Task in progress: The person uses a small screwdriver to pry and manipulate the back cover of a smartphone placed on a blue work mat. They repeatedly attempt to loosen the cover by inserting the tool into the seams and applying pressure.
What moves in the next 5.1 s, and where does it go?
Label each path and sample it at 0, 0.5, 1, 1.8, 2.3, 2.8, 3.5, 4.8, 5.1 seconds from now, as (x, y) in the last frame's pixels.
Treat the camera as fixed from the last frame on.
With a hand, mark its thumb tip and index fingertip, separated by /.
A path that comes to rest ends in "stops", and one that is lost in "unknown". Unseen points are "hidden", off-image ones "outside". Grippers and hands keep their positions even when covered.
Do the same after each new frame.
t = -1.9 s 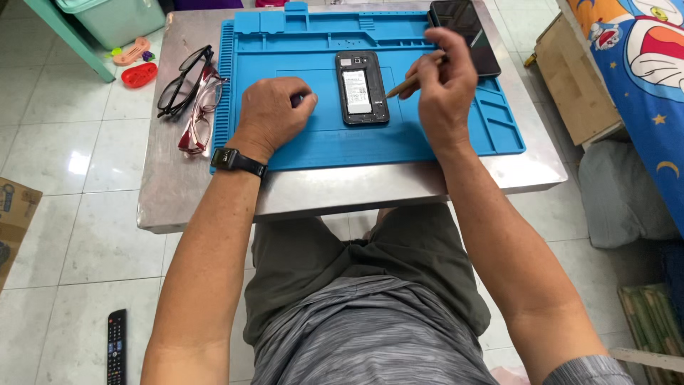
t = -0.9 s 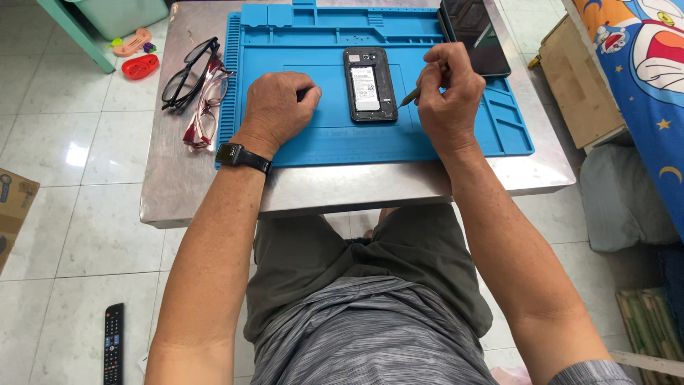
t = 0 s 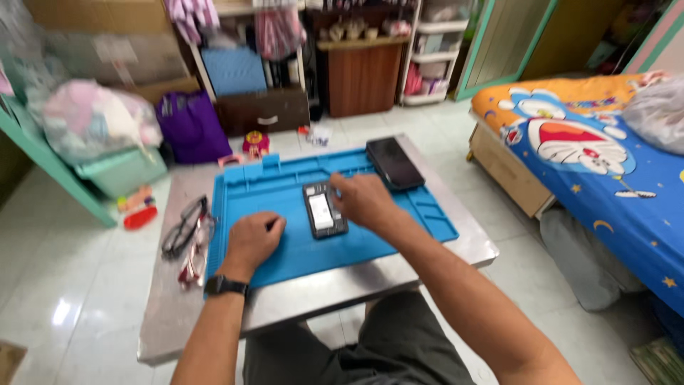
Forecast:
left hand: (281, 220)/(282, 221) (285, 219)/(285, 225) (284, 218)/(285, 225) (283, 209)/(284, 215) (275, 210)/(278, 220) (272, 213)/(278, 213) stops

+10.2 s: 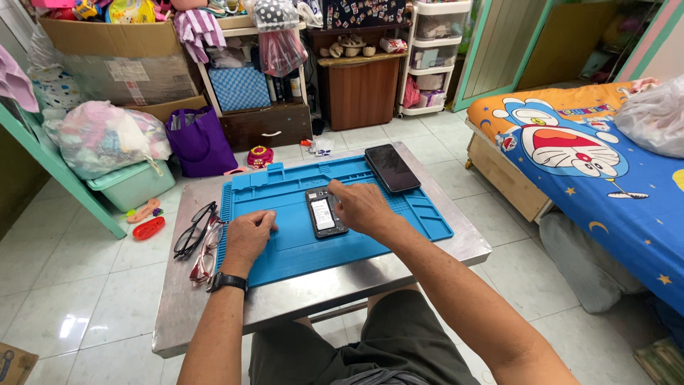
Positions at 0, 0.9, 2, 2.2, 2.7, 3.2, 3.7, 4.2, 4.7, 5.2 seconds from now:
left hand: (273, 213)/(278, 218) (270, 201)/(277, 222) (275, 209)/(277, 229) (274, 209)/(277, 231) (274, 206)/(277, 230) (276, 209)/(277, 229) (273, 209)/(276, 231) (275, 210)/(276, 231) (276, 210)/(277, 231) (273, 219)/(273, 242)

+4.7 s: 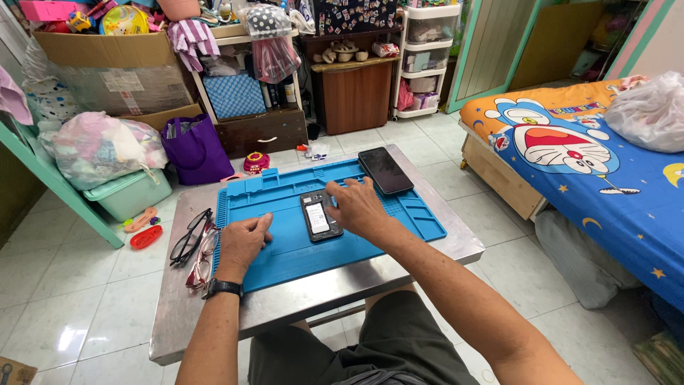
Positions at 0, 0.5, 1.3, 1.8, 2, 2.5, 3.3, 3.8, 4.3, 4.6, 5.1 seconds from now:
left hand: (270, 214)/(272, 235) (267, 224)/(268, 246) (268, 214)/(269, 232) (256, 215)/(261, 198) (256, 215)/(263, 201) (259, 216)/(267, 206) (261, 221)/(270, 213) stops
right hand: (331, 208)/(331, 198) (333, 216)/(329, 203) (337, 197)/(327, 192) (336, 198)/(329, 189) (326, 202)/(325, 188) (333, 200)/(323, 190) (335, 205)/(331, 200) (335, 204)/(328, 202) (334, 206)/(326, 202) (332, 212)/(320, 208) (334, 204)/(327, 199)

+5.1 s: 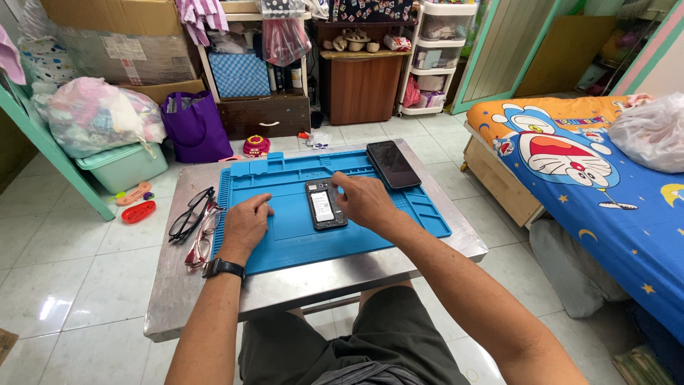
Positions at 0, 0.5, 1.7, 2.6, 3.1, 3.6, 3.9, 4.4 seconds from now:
right hand: (342, 192)/(335, 187) (341, 194)/(334, 189) (342, 192)/(337, 187) (336, 199)/(325, 182) (339, 193)/(332, 177) stops

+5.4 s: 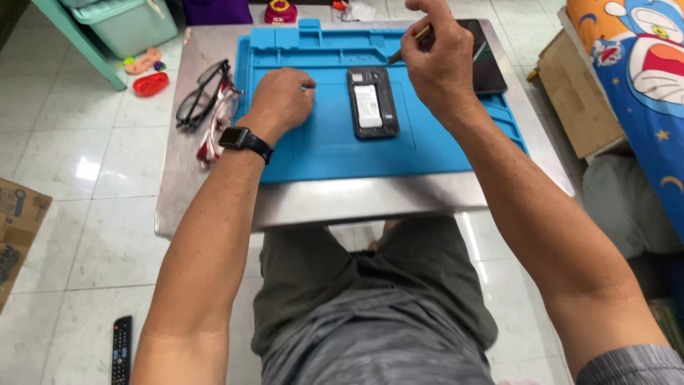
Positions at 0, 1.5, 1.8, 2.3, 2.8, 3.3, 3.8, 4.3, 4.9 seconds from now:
small gold screwdriver: (411, 44) (377, 28) (413, 41) (435, 137) (424, 154) (437, 154) (439, 148) (431, 149) (449, 120)
left hand: (312, 89)/(313, 87) (319, 63)/(311, 70) (308, 30)/(303, 39) (314, 106)/(301, 120) (306, 102)/(299, 128) (298, 99)/(293, 125) (298, 100)/(295, 120) (302, 85)/(302, 113) (295, 93)/(291, 122)
right hand: (407, 32)/(406, 6) (380, 16)/outside (416, 30)/(427, 2) (448, 115)/(445, 106) (438, 126)/(422, 128) (450, 122)/(438, 115) (458, 119)/(445, 111) (452, 120)/(438, 113) (467, 102)/(462, 97)

